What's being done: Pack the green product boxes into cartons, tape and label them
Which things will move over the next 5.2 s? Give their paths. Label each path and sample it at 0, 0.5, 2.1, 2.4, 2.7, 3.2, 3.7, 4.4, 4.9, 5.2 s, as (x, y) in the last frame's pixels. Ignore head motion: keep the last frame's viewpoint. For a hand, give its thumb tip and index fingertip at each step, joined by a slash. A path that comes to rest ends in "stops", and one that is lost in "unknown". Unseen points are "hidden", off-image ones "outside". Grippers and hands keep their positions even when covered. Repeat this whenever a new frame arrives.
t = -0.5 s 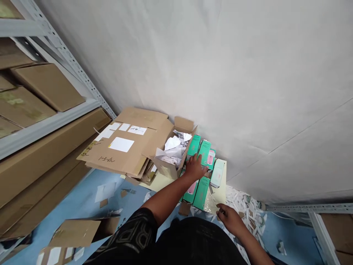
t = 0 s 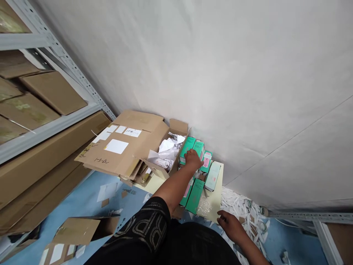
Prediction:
green product box with pink picture: (198, 150) (198, 148) (207, 214) (208, 210) (233, 205) (227, 204) (246, 232) hidden (224, 210) (224, 210)
left hand: (203, 162)/(195, 151) (199, 160)/(198, 147) (208, 223)/(217, 209) (209, 223)/(220, 202) (188, 204)/(196, 190) (189, 205)/(195, 193) (224, 226)/(234, 202) outside (204, 205)/(205, 199) (187, 200)/(186, 190)
right hand: (218, 218)/(216, 214) (205, 226)/(205, 224) (214, 217)/(220, 207) unknown

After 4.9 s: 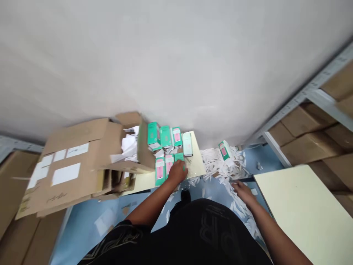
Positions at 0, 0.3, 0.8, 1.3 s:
left hand: (186, 169)/(185, 165) (172, 176)/(169, 169) (187, 172)/(179, 159) (186, 172)/(179, 158)
right hand: (230, 181)/(230, 180) (201, 187)/(202, 185) (203, 193)/(204, 192) (210, 198)/(211, 197)

